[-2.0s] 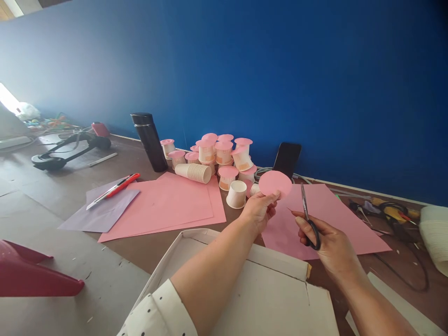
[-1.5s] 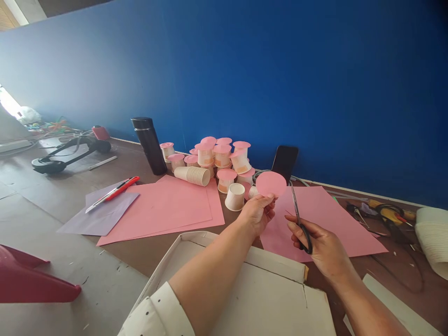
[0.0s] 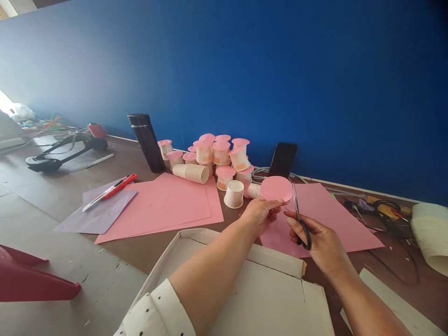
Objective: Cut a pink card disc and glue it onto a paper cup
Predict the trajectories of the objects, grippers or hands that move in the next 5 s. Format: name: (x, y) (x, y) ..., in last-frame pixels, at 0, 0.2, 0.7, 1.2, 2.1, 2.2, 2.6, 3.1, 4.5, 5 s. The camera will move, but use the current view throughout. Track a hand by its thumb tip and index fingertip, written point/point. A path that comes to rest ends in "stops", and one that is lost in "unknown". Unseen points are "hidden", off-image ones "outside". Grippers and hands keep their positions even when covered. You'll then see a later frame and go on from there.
pink card disc: (277, 189) (277, 190) (280, 189) (282, 190) (302, 212) (299, 213) (294, 214) (292, 215) (279, 196) (278, 196)
black-handled scissors: (299, 219) (299, 219) (303, 218) (305, 217) (325, 213) (324, 214) (317, 215) (317, 216) (302, 219) (300, 218)
left hand: (287, 198)/(285, 200) (285, 199)/(284, 199) (285, 199)/(281, 200) (282, 200)/(280, 201) (294, 201)/(287, 205) (291, 200)/(284, 205) (283, 198)/(280, 204) (303, 210)/(295, 208) (284, 196)/(279, 193) (283, 196)/(279, 193)
right hand: (288, 218)/(283, 214) (287, 217)/(284, 214) (292, 216)/(287, 212) (293, 214)/(290, 212) (305, 212)/(304, 207) (302, 213)/(302, 207) (297, 217)/(298, 208) (295, 216)/(297, 207) (294, 218)/(286, 216) (293, 218)/(284, 214)

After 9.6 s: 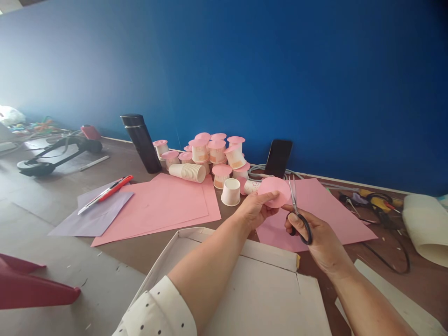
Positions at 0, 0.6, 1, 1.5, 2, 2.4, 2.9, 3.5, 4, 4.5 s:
pink card disc: (274, 191) (272, 185) (270, 183) (280, 185) (280, 186) (280, 187) (280, 187) (279, 187) (278, 188) (269, 178)
black-handled scissors: (297, 214) (292, 214) (287, 218) (285, 219) (287, 217) (288, 217) (288, 217) (288, 218) stops
left hand: (280, 190)/(276, 189) (273, 186)/(267, 190) (268, 187)/(261, 187) (275, 189)/(269, 191) (277, 191)/(270, 192) (278, 191)/(270, 193) (278, 190)/(270, 192) (277, 192)/(270, 194) (276, 192)/(270, 194) (268, 185)/(264, 188)
right hand: (288, 214)/(280, 208) (284, 214)/(278, 209) (277, 220)/(272, 213) (275, 221)/(271, 214) (277, 218)/(272, 213) (278, 218)/(273, 214) (278, 217)/(273, 215) (277, 219)/(274, 220) (275, 221)/(275, 221) (278, 225)/(291, 219)

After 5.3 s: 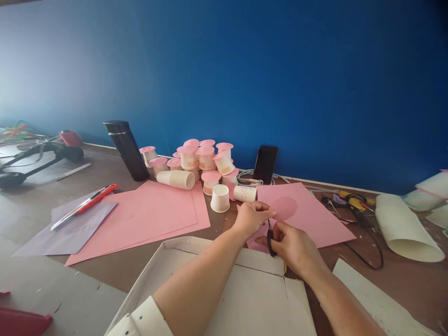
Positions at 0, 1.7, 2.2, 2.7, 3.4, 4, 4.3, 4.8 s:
pink card disc: (283, 208) (281, 223) (282, 222) (293, 225) (272, 197) (263, 187) (273, 199) (272, 215)
black-handled scissors: (270, 237) (317, 265) stops
pink card sheet with cut-out: (305, 213) hidden (353, 211) (365, 215) stops
white pen with pink cap: hidden (322, 224) (322, 224) (315, 220) (304, 213) (290, 215) (315, 214) (299, 212)
left hand: (281, 210)/(273, 213) (272, 227)/(268, 236) (273, 227)/(265, 236) (283, 229)/(281, 237) (269, 204)/(269, 211) (260, 195)/(261, 202) (271, 205)/(268, 211) (276, 226)/(273, 223)

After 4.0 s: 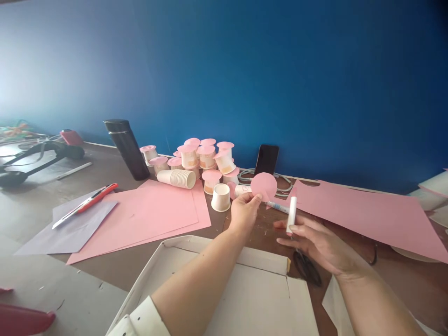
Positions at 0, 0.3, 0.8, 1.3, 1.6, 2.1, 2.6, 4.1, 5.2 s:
pink card disc: (264, 186) (274, 198) (273, 214) (273, 226) (274, 228) (275, 228) (275, 228) (273, 226) (271, 231)
white pen with pink cap: (292, 214) (317, 213) (301, 212) (294, 218) (300, 211) (296, 212) (292, 212) stops
white and blue glue tube: (277, 206) (277, 206) (277, 206) (277, 206) (277, 206) (278, 204) (290, 197) (305, 204) (296, 198)
left hand: (261, 194)/(262, 201) (272, 204)/(268, 210) (277, 225)/(274, 222) (267, 225)/(263, 211) (265, 238)/(271, 240) (265, 237)/(269, 237) (262, 238)/(265, 233) (265, 234)/(269, 237) (267, 218)/(266, 223)
right hand: (291, 222)/(283, 220) (299, 215)/(300, 216) (280, 217)/(284, 219) (282, 229)/(290, 236) (291, 216)/(292, 221) (289, 208)/(287, 201) (294, 206)/(295, 205) (288, 208)/(285, 216) (285, 209)/(281, 213)

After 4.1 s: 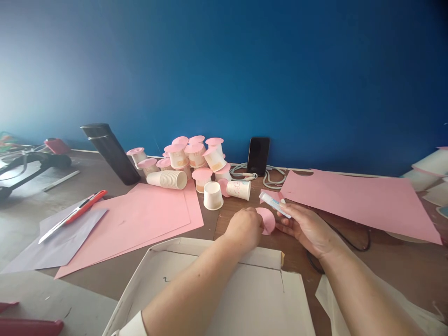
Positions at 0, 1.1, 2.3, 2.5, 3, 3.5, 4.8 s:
pink card disc: (267, 220) (265, 225) (263, 221) (261, 211) (264, 224) (266, 223) (270, 220)
white and blue glue tube: (274, 203) (265, 196) (270, 204) (273, 204) (270, 198) (265, 204) (280, 200)
left hand: (259, 229)/(263, 232) (260, 213)/(260, 217) (258, 212)/(261, 208) (255, 213)/(258, 207) (259, 219)/(264, 211) (272, 224)/(266, 220) (267, 235)/(267, 230)
right hand: (278, 202)/(277, 209) (275, 203)/(273, 207) (270, 204)/(266, 208) (271, 204)/(266, 208) (278, 199)/(272, 201) (272, 202)/(272, 209) (287, 200)/(282, 208)

